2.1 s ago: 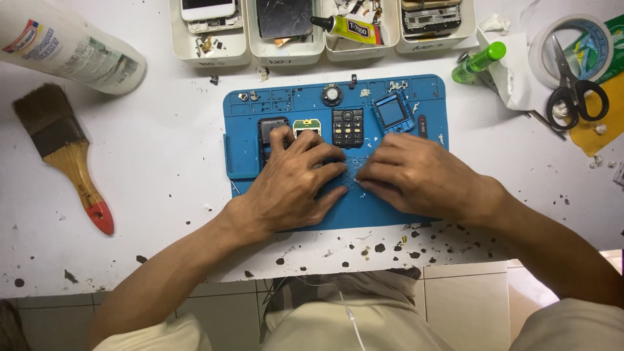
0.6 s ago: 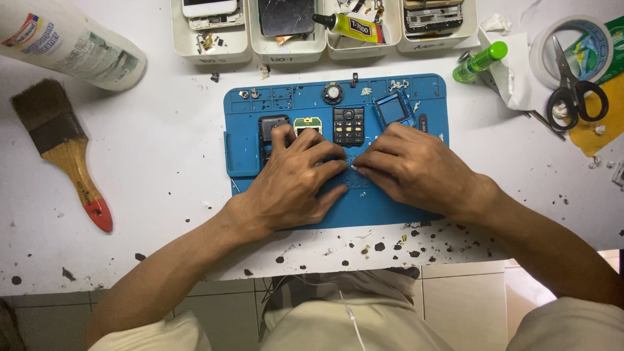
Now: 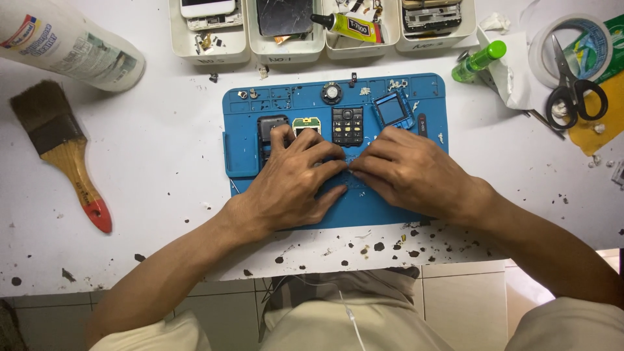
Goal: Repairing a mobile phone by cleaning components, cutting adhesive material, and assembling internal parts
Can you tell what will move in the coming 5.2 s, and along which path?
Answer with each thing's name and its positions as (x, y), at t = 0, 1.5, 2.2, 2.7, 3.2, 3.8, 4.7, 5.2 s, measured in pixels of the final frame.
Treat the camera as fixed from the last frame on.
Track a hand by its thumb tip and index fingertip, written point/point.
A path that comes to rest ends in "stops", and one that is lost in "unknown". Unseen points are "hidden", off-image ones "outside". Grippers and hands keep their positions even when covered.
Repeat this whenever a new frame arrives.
small white tissue wad: (351, 172) hidden (352, 184) (351, 170) (348, 164) (353, 171) (358, 173) (356, 186)
left hand: (345, 186)/(344, 169) (337, 175)/(342, 171) (341, 180)/(343, 170) (344, 186)/(343, 170) stops
right hand: (358, 171)/(359, 169) (363, 193)/(363, 195) (356, 185)/(355, 183) (357, 171)/(357, 170) (354, 164)/(353, 163) (359, 172)/(360, 171) (361, 175)/(364, 173) (357, 189)/(357, 187)

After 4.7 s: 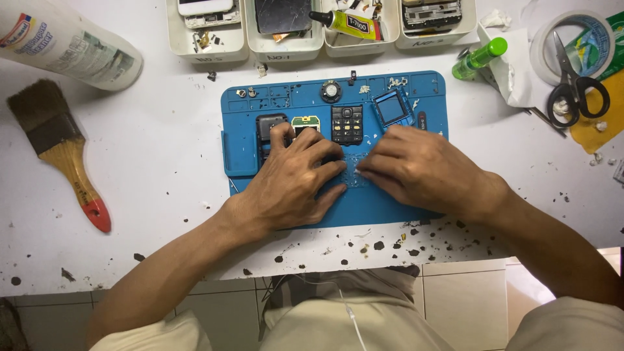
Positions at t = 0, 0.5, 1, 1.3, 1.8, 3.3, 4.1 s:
small white tissue wad: (358, 172) (355, 185) (353, 184) (352, 184) (350, 183) (359, 188) (348, 166)
right hand: (360, 174)/(364, 172) (356, 188)/(357, 186) (358, 168)/(357, 165) (356, 170)/(358, 169) (356, 179)/(356, 179) (357, 191)/(360, 188) (359, 167)/(357, 165)

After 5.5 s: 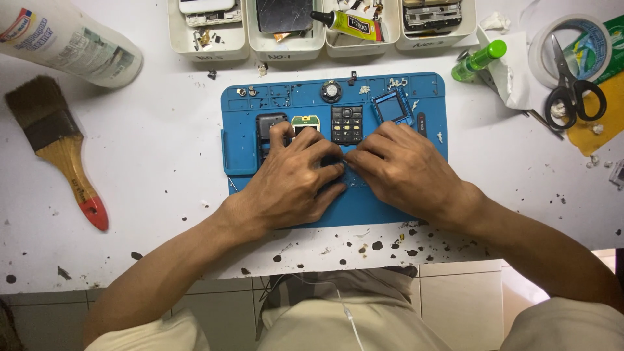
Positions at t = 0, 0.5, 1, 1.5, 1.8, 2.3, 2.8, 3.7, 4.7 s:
small white tissue wad: hidden hidden (350, 175) (356, 183) (356, 184) (378, 173) (414, 110) (426, 94) (407, 122)
clear keypad membrane: (352, 175) (352, 175) (352, 175) (352, 175) (352, 175) (352, 175) (352, 175) hidden (364, 181)
left hand: (346, 184)/(343, 171) (346, 184)/(342, 171) (346, 184)/(341, 171) (347, 183)/(341, 171) (344, 184)/(341, 170) (344, 186)/(340, 172) (315, 151)/(327, 149) (356, 170)/(371, 174) (365, 194)/(369, 157)
right hand: (355, 161)/(352, 161) (356, 185)/(357, 185) (353, 175)/(357, 173) (359, 184)/(363, 182) (360, 186)/(364, 184) (381, 170)/(381, 172) (426, 106)/(412, 95) (434, 94)/(420, 78) (406, 131)/(400, 115)

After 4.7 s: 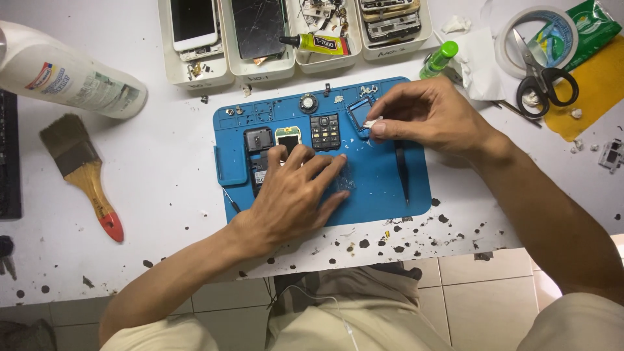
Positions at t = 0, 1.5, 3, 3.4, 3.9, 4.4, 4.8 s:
small white tissue wad: (372, 123) (336, 178) hidden hidden hidden hidden hidden
clear keypad membrane: (343, 181) (332, 173) stops
left hand: (345, 193)/(346, 158) (328, 193)/(337, 191) (333, 195)/(337, 190) stops
right hand: (373, 130)/(366, 117) (341, 173)/(339, 174) (341, 160)/(341, 160) (342, 172)/(342, 172) (339, 174)/(339, 174) (335, 165)/(332, 163) (341, 164)/(342, 163)

